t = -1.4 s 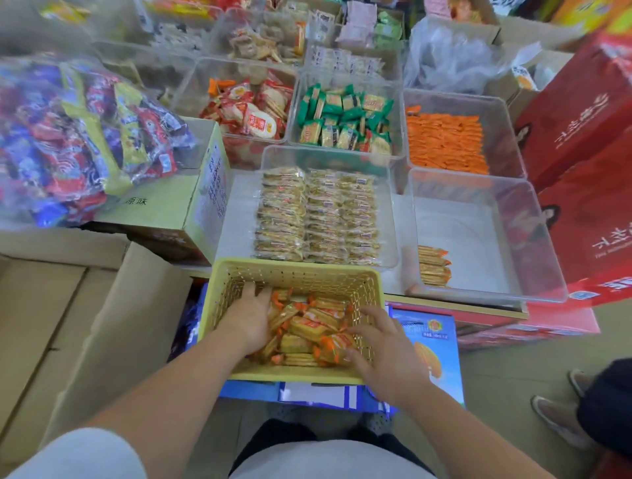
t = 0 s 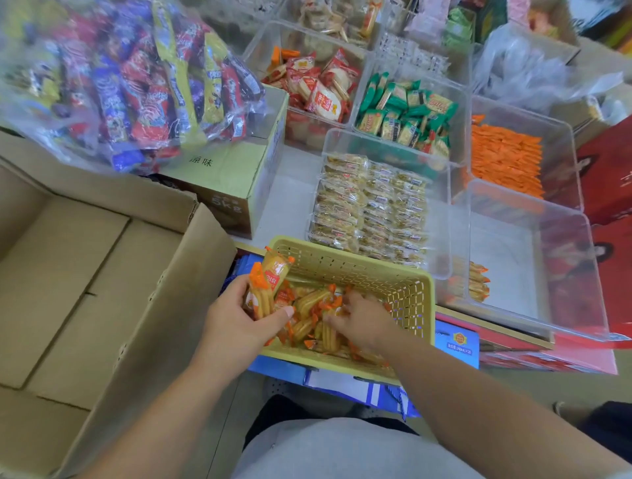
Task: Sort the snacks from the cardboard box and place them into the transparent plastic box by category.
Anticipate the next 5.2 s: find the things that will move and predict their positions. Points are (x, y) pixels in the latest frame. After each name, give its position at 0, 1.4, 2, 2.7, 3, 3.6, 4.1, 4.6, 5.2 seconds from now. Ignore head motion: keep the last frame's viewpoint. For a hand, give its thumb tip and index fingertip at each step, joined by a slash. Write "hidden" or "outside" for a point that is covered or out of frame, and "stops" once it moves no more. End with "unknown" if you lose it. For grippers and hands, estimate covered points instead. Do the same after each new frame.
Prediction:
bunch of orange-edged biscuit packets: hidden (461, 280) (524, 322) (518, 312) (536, 264) (456, 245) (457, 251) (468, 254) (467, 259)
small bunch of orange-edged biscuit packets: (267, 284) (402, 309) (485, 324) (494, 322) (471, 280) (469, 278) (496, 235) (481, 235) (472, 242)
left hand: (293, 311)/(278, 288) (438, 309)/(425, 300) (510, 321)/(504, 311) (515, 323)/(515, 321) (490, 287)/(487, 279) (501, 282)/(468, 273) (501, 243)/(505, 239) (478, 227)/(476, 225) (461, 234)/(462, 226)
right hand: (324, 314)/(347, 299) (463, 298)/(450, 293) (527, 323)/(510, 321) (525, 316)/(494, 303) (531, 270)/(528, 256) (453, 255)/(453, 231) (467, 249)/(461, 234) (467, 256)/(469, 239) (468, 257)/(469, 251)

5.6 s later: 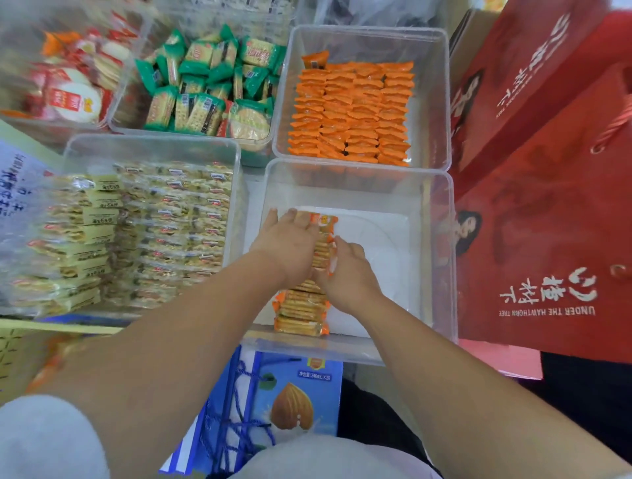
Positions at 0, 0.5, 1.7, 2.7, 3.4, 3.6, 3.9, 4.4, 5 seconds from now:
bunch of orange-edged biscuit packets: hidden hidden hidden (72, 417) outside (32, 442) (120, 400) (254, 342) (357, 256)
left hand: (303, 257)/(314, 219) (59, 394)/(58, 362) (101, 435)/(143, 363) (42, 455)/(95, 378) outside outside/(56, 390) (75, 385)/(131, 359) (224, 319)/(273, 314) (351, 247)/(340, 218)
right hand: (311, 268)/(325, 242) (153, 382)/(166, 348) (109, 441)/(137, 408) (111, 436)/(120, 382) outside (36, 411)/(43, 402) (144, 374)/(132, 384) (232, 380)/(236, 334) (342, 275)/(357, 248)

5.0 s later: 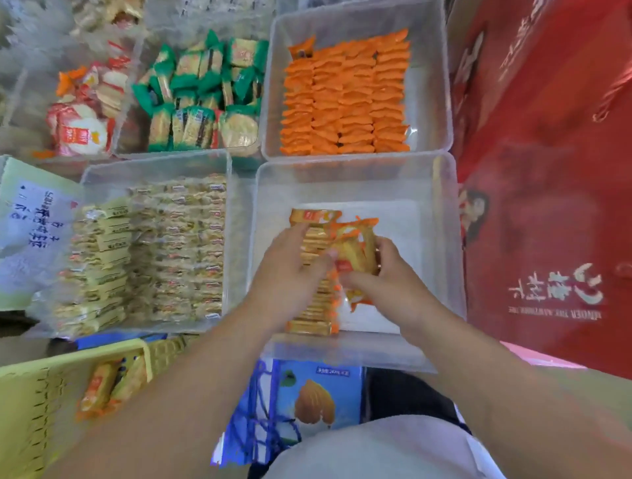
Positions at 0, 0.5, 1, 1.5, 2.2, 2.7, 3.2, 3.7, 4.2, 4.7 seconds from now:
small bunch of orange-edged biscuit packets: (315, 225) (330, 226) (326, 226) (324, 225) (325, 241) stops
bunch of orange-edged biscuit packets: (354, 257) (376, 234) (372, 237) (372, 240) (332, 209) (340, 213) (314, 209) (311, 204) (307, 210) (308, 215)
orange-edged biscuit packet: hidden hidden hidden hidden hidden (341, 225) (330, 227) (363, 244) (359, 265) (366, 318)
left hand: (343, 249)/(333, 218) (340, 250)/(321, 210) (328, 246)/(318, 216) (300, 215)/(311, 215) (308, 254)/(315, 215) (305, 257)/(314, 212) (306, 248)/(310, 215) (339, 239)/(341, 198) (344, 246)/(328, 198) (337, 253)/(318, 200)
right hand: (338, 277)/(354, 248) (361, 252)/(384, 228) (358, 254)/(385, 229) (358, 257)/(382, 234) (341, 227)/(339, 185) (352, 234)/(349, 210) (342, 233)/(323, 220) (372, 253)/(361, 238) (370, 269)/(359, 257) (372, 321)/(363, 304)

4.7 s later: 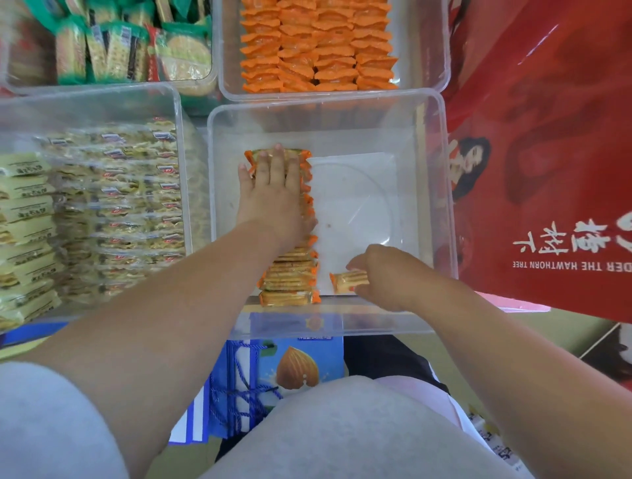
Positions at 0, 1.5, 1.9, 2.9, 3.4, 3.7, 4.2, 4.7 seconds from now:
yellow plastic basket: (14, 392) (14, 392) (14, 392) (40, 411) (45, 410) (41, 411) (15, 432) (15, 432)
orange-edged biscuit packet: (351, 281) (334, 295) stops
bunch of orange-edged biscuit packets: hidden hidden (73, 385) (90, 390) (63, 411) (63, 413) outside outside
left hand: (315, 212)/(291, 151) (57, 421)/(44, 386) (72, 400)/(52, 349) (96, 421)/(113, 357) (58, 446)/(106, 365) (58, 440)/(104, 362) outside (49, 435)/(22, 392)
right hand: (357, 283)/(346, 265) (146, 375)/(145, 357) (68, 434)/(64, 407) (107, 430)/(98, 403) (111, 424)/(107, 397) (105, 427)/(105, 397) outside/(41, 404) (36, 446)/(30, 422)

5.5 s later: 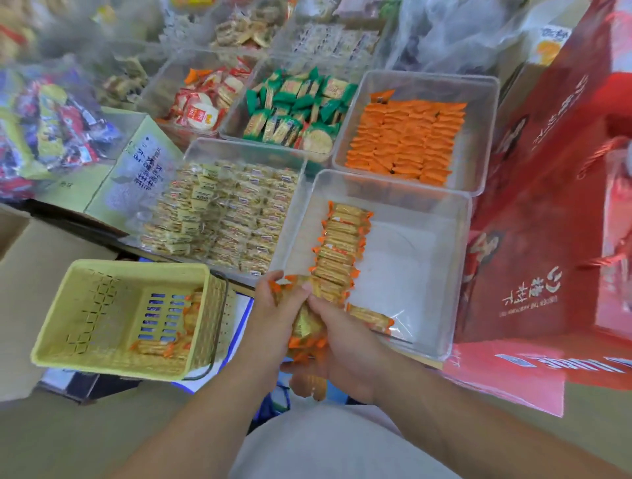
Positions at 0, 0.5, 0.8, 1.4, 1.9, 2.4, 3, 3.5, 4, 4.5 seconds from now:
bunch of orange-edged biscuit packets: (302, 316) (389, 266) (367, 290) (360, 295) (357, 294) (357, 295) (364, 295) stops
small bunch of orange-edged biscuit packets: hidden hidden hidden hidden hidden hidden (189, 348) (191, 347) (200, 336) (183, 336)
orange-edged biscuit packet: (155, 348) (155, 348) (155, 348) (155, 348) (155, 348) (155, 348) (155, 348) (163, 347) (170, 346) (178, 345)
left hand: (311, 278)/(291, 267) (310, 305)/(277, 267) (312, 313)/(280, 268) (311, 317)/(275, 274) (310, 316)/(275, 274) (283, 323)/(268, 275) (158, 333)/(167, 309) (183, 348)/(198, 337) (198, 340)/(208, 327) (203, 328)/(206, 338)
right hand: (303, 294)/(280, 296) (377, 272)/(411, 248) (359, 308)/(372, 270) (374, 305)/(372, 278) (357, 304)/(359, 276) (342, 314)/(364, 277) (197, 330)/(218, 300) (178, 340)/(193, 307) (180, 332)/(192, 302) (178, 332)/(194, 301)

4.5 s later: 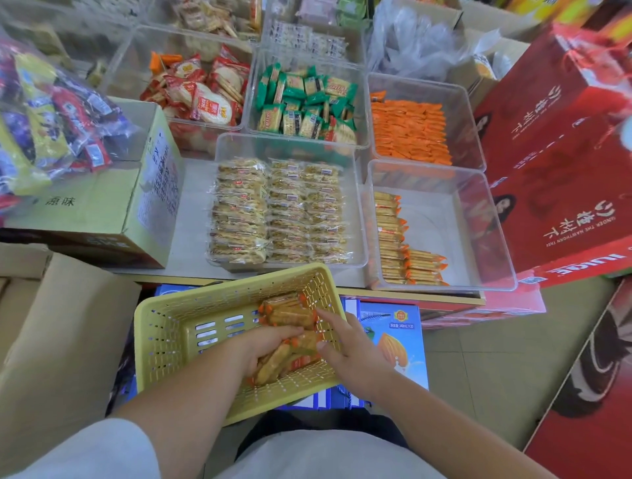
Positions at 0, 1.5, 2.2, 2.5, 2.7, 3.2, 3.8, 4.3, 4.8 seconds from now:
small bunch of orange-edged biscuit packets: (299, 346) (410, 272) (431, 252) (436, 222) (418, 219) (403, 245) (395, 248) stops
orange-edged biscuit packet: (273, 363) (421, 325) (470, 293) (421, 279) (412, 278) (410, 275) (410, 273) (444, 243) (424, 209)
left hand: (308, 332)/(303, 344) (401, 262)/(404, 268) (454, 248)/(449, 243) (398, 235)/(411, 252) (393, 237)/(402, 254) (388, 236)/(402, 250) (378, 234)/(399, 251) (428, 216)/(431, 224) (431, 278)/(364, 239)
right hand: (317, 336)/(315, 302) (452, 248)/(420, 249) (475, 217)/(439, 233) (456, 193)/(445, 203) (423, 214)/(437, 204) (416, 236)/(416, 223) (405, 240)/(406, 219) (432, 252)/(434, 245) (430, 215)/(425, 207)

